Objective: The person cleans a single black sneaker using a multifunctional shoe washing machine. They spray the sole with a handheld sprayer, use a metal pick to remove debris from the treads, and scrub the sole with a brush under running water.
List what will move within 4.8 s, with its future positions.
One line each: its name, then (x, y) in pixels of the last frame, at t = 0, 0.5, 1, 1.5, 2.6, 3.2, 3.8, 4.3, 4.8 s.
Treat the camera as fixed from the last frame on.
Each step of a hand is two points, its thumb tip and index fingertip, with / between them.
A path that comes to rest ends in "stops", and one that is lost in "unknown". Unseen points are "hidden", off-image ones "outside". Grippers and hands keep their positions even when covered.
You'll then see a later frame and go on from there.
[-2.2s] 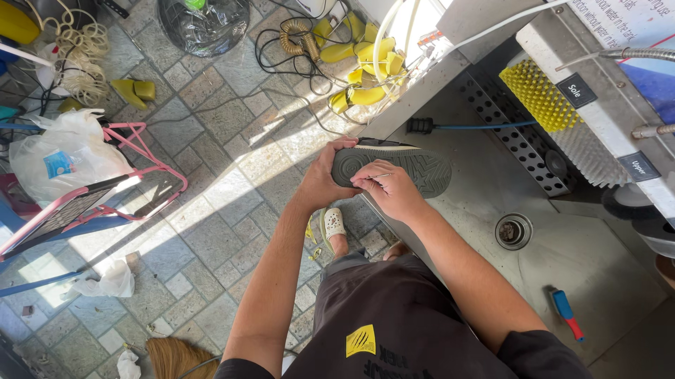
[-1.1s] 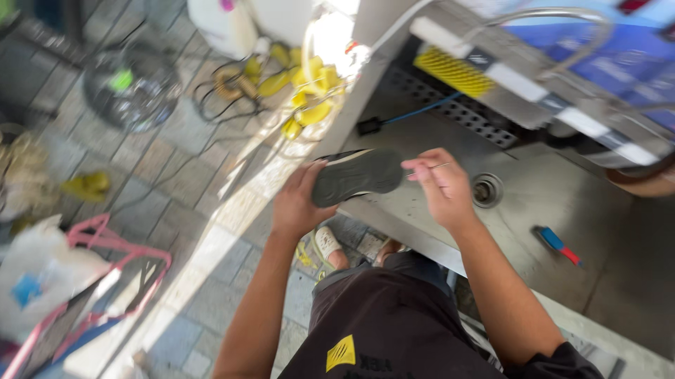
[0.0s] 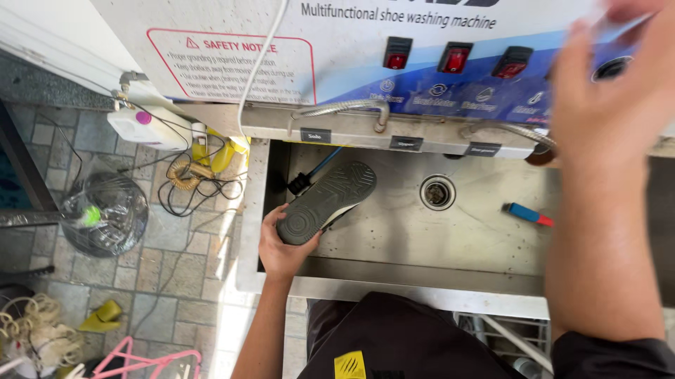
black sneaker with grey sole: (327, 202) (321, 198) (340, 222) (339, 207) (329, 190) (332, 186) (341, 217) (351, 235) (315, 210)
left hand: (317, 231)/(282, 209) (299, 226)/(265, 199) (304, 231)/(288, 187) (318, 187)/(310, 156) (309, 163)/(324, 161) (309, 164)/(323, 163) (316, 204)/(327, 185) (309, 238)/(320, 170) (280, 229)/(266, 175)
right hand: (572, 55)/(579, 44) (392, 58)/(416, 70) (401, 214)/(410, 197) (353, 225)/(354, 204) (325, 204)/(342, 174) (332, 196)/(341, 171) (355, 252)/(363, 209) (392, 272)/(379, 215) (376, 239)/(372, 195)

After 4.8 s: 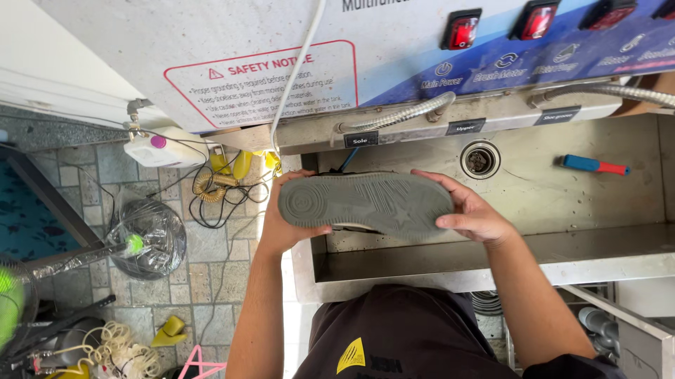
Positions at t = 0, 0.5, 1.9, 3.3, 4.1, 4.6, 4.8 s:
black sneaker with grey sole: (365, 203) (345, 175) (351, 169) (364, 227) (336, 179) (343, 168) (365, 183)
left hand: (332, 231)/(304, 177) (313, 178)/(296, 169) (314, 170)/(301, 157) (366, 284)/(317, 249) (356, 213)/(309, 187) (365, 201)/(315, 177) (389, 218)/(338, 192)
right hand: (439, 223)/(421, 175) (395, 161)/(390, 144) (399, 154)/(397, 135) (410, 185)/(380, 176) (347, 118)/(324, 122) (370, 121)/(348, 125) (374, 185)/(373, 165)

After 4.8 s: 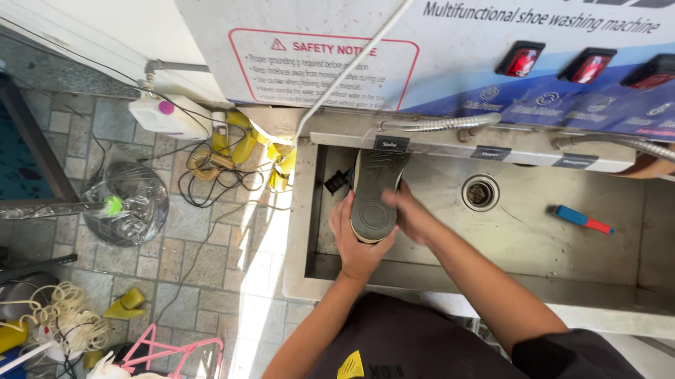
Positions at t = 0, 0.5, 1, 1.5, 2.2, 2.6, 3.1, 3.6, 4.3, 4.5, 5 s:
black sneaker with grey sole: (378, 189) (434, 242) (430, 223) (397, 191) (404, 183) (405, 184) (404, 187) (401, 186) (428, 234) (435, 241) (439, 241)
left hand: (396, 228)/(352, 193) (363, 205)/(373, 179) (371, 179)/(379, 171) (330, 139)/(350, 134) (354, 157)/(362, 150) (352, 158)/(359, 151) (349, 159)/(356, 151) (348, 158)/(358, 151) (365, 241)/(368, 178) (379, 250)/(374, 174) (377, 248)/(372, 174)
right hand: (385, 194)/(386, 174) (479, 271)/(436, 220) (488, 238)/(465, 189) (435, 202)/(429, 190) (416, 184)/(431, 169) (416, 183)/(431, 163) (415, 186)/(429, 169) (412, 184)/(426, 173) (459, 294)/(480, 236) (473, 300)/(495, 243) (480, 295)/(506, 238)

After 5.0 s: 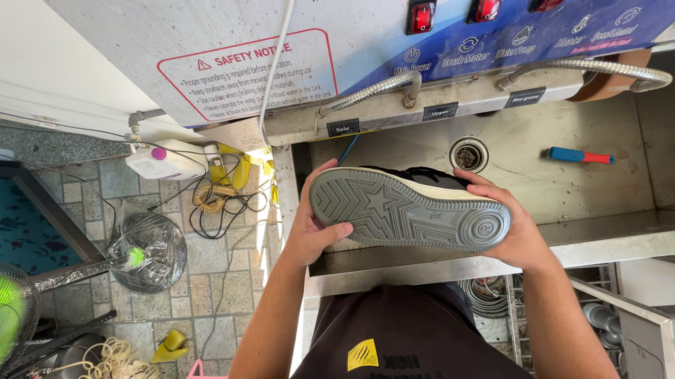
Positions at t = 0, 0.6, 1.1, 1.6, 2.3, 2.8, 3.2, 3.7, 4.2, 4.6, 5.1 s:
black sneaker with grey sole: (408, 208) (355, 220) (297, 299) (268, 332) (240, 372) (270, 343) (305, 307) (304, 294) stops
blue spray gun with white bottle: hidden hidden hidden hidden (209, 110) (349, 316) (422, 273) (419, 272) (411, 278) (406, 283) (400, 289)
left hand: (350, 228)/(332, 162) (359, 227)/(327, 212) (307, 301)/(254, 296) (274, 337)/(230, 319) (242, 370)/(197, 368) (281, 343)/(245, 318) (318, 299)/(286, 275) (327, 298)/(279, 285) stops
right hand: (461, 250)/(468, 190) (422, 252)/(403, 207) (415, 53)/(438, 27) outside (197, 136)/(188, 98) (381, 334)/(356, 320) (453, 296)/(438, 280) (448, 297)/(439, 284) (441, 301)/(429, 287) (435, 304)/(424, 290) (429, 310)/(415, 290)

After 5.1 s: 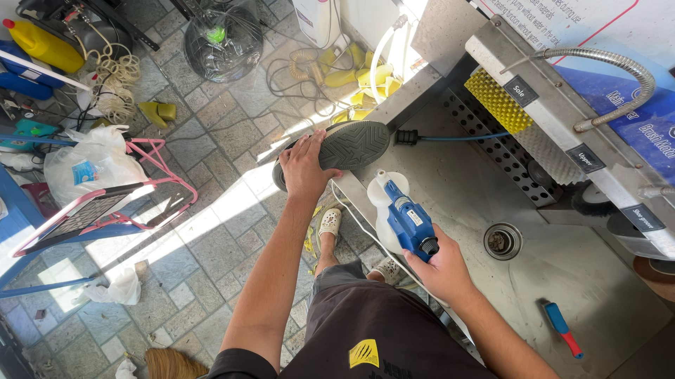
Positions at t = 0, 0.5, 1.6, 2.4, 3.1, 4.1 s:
blue spray gun with white bottle: (404, 219) (403, 223) (402, 228) (406, 233) (414, 224) (408, 224)
left hand: (341, 180)/(322, 134) (340, 179)/(321, 135) (341, 178)/(321, 135) (328, 186)/(316, 145) (329, 180)/(315, 136) (330, 179)/(315, 134)
right hand: (406, 252)/(412, 232) (406, 257)/(412, 236) (407, 262)/(411, 241) (412, 266)/(415, 247) (417, 258)/(419, 238) (412, 257)/(419, 240)

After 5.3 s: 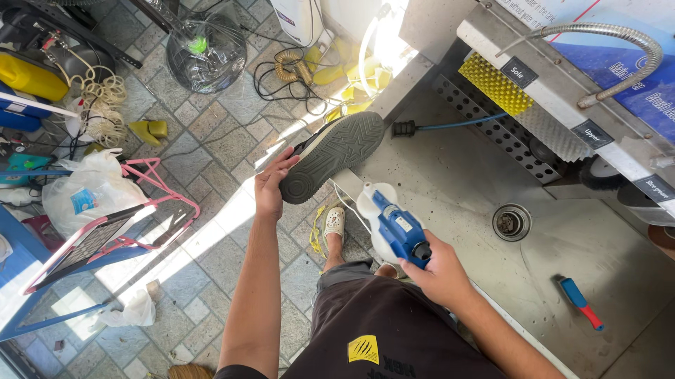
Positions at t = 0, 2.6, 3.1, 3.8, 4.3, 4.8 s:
black sneaker with grey sole: (331, 157) (399, 157) (434, 181) (497, 238) (520, 297) outside
blue and red hand brush: (580, 302) (580, 302) (580, 302) (585, 294) outside outside
left hand: (283, 174)/(295, 160) (372, 164)/(372, 136) (417, 181)/(412, 156) (485, 241)/(472, 211) (497, 291)/(494, 269) (479, 378)/(471, 370)
right hand: (402, 261)/(407, 242) outside (528, 273)/(540, 272) (559, 290)/(542, 284) outside outside

